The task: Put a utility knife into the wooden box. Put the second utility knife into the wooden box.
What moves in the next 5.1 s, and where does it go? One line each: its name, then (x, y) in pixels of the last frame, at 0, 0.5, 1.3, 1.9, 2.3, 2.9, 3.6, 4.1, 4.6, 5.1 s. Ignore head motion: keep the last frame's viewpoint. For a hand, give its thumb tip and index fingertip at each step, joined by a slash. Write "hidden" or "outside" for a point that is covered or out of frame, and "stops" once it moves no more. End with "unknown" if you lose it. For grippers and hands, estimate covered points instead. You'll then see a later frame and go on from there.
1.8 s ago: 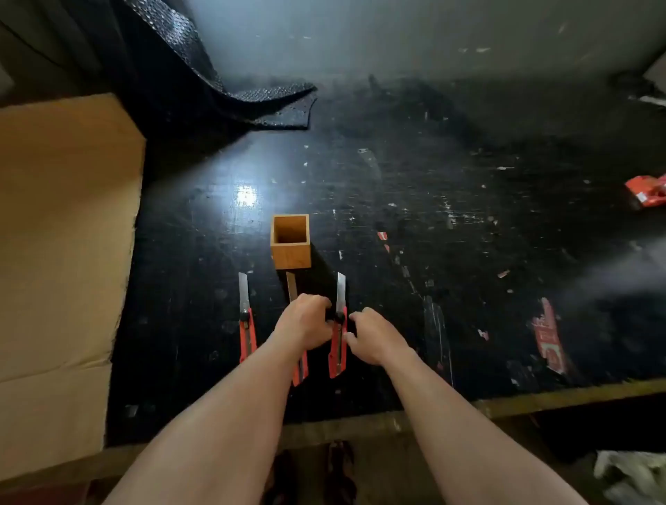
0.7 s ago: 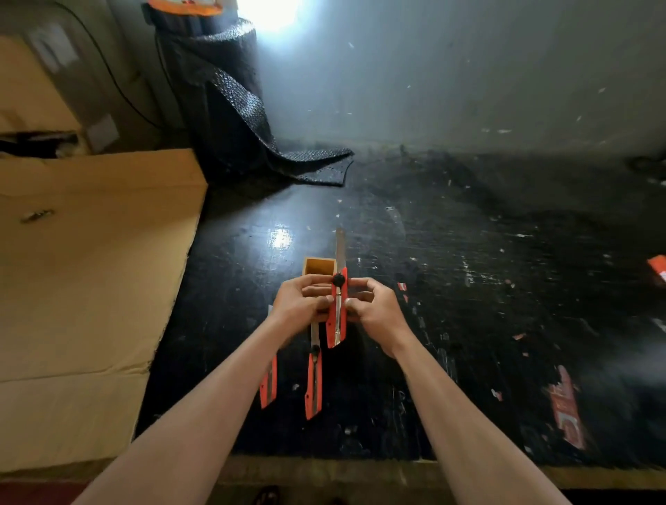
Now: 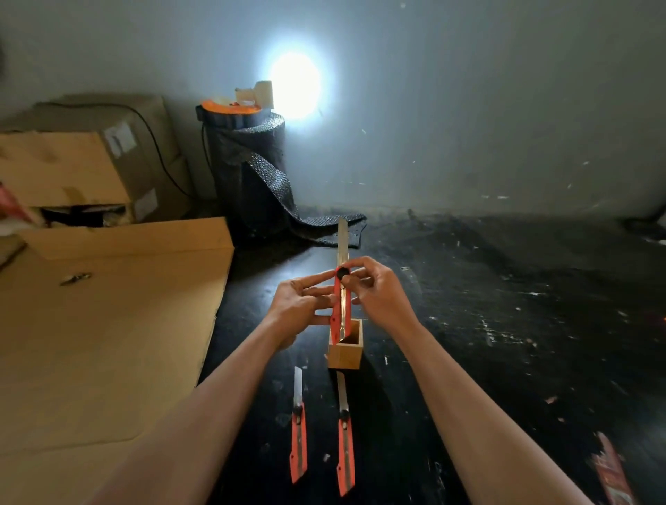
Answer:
red utility knife: (341, 304) (348, 300) (344, 268) (346, 267) (347, 268) (349, 301) (353, 317) (351, 325) stops
left hand: (334, 300)/(338, 276) (338, 298)/(346, 274) (336, 270)/(340, 246) (341, 266)/(340, 243) (342, 268)/(341, 244) (341, 301)/(345, 277) (352, 345)/(326, 306) (354, 342)/(331, 310) (347, 345)/(320, 315) (340, 411)/(334, 394)
right hand: (345, 275)/(342, 267) (347, 276)/(348, 266) (343, 296)/(343, 281) (345, 295)/(345, 276) (347, 297)/(346, 280) (348, 293)/(357, 277) (352, 304)/(354, 305) (357, 311)/(354, 309) (363, 319)/(363, 311) (358, 411)/(361, 393)

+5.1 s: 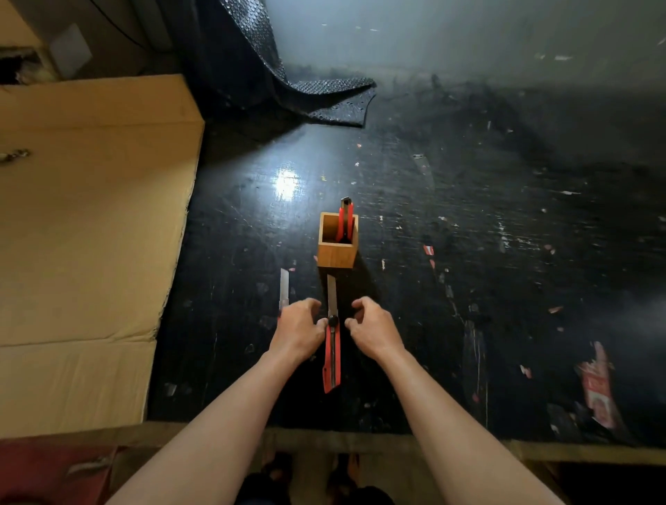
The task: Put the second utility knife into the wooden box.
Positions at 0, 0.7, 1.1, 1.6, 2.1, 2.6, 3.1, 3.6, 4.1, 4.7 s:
red utility knife: (332, 355) (342, 342) (343, 262) (352, 212) (357, 196) (354, 174) (355, 164) (353, 154) (350, 151) (344, 185)
left hand: (328, 320)/(322, 302) (339, 337)/(338, 315) (339, 261)/(343, 232) (339, 213)/(348, 177) (344, 198)/(353, 160) (342, 180)/(349, 144) (343, 172)/(347, 134) (342, 160)/(345, 121) (340, 156)/(341, 118) (335, 187)/(339, 155)
right hand: (347, 320)/(352, 301) (348, 337)/(347, 321) (359, 258)/(358, 241) (362, 159)/(359, 134) (360, 187)/(361, 172) (352, 214)/(355, 201) (345, 209)/(359, 183) (351, 201)/(349, 178) (349, 197)/(351, 179) (342, 158)/(348, 141)

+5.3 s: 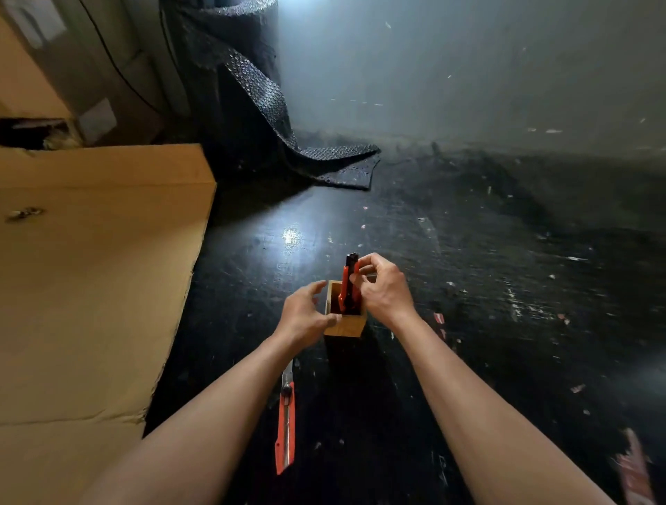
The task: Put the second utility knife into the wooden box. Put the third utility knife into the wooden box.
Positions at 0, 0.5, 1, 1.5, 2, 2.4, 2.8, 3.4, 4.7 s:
red utility knife: (350, 284) (337, 297) (342, 288) stops
red utility knife: (285, 428) (285, 428) (285, 428) (285, 428) (291, 421) (304, 361) (332, 313) (366, 289) (366, 270)
left hand: (345, 319)/(324, 279) (338, 317)/(332, 287) (327, 333)/(316, 306) (276, 419)/(274, 392) (288, 434)/(289, 411) (295, 373)/(300, 350) (319, 329)/(324, 299) (350, 307)/(364, 274) (355, 294)/(359, 259)
right hand: (354, 271)/(354, 269) (348, 286)/(344, 285) (337, 302)/(339, 291) (296, 409)/(298, 388) (292, 430)/(291, 412) (308, 374)/(308, 353) (340, 308)/(348, 276) (370, 276)/(367, 260) (361, 321)/(367, 291)

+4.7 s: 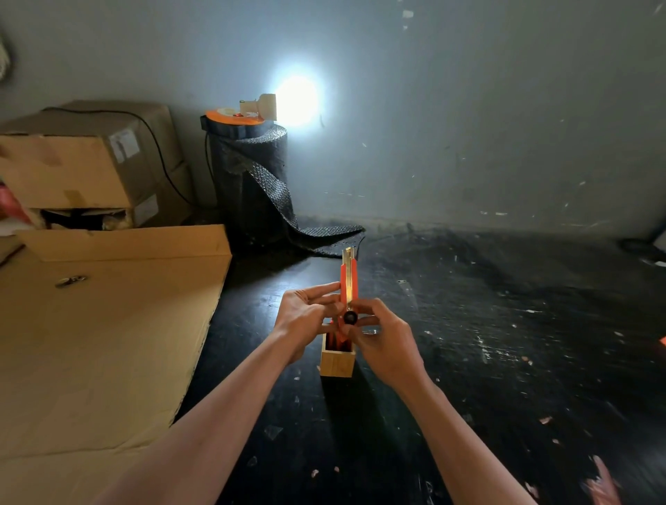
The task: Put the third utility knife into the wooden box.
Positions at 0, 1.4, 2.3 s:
red utility knife: (349, 295) (347, 301) (350, 317)
left hand: (342, 310)/(344, 288) (340, 318)/(342, 295) (341, 345)/(321, 320)
right hand: (346, 327)/(349, 306) (343, 327)/(353, 321) (352, 312)/(353, 309)

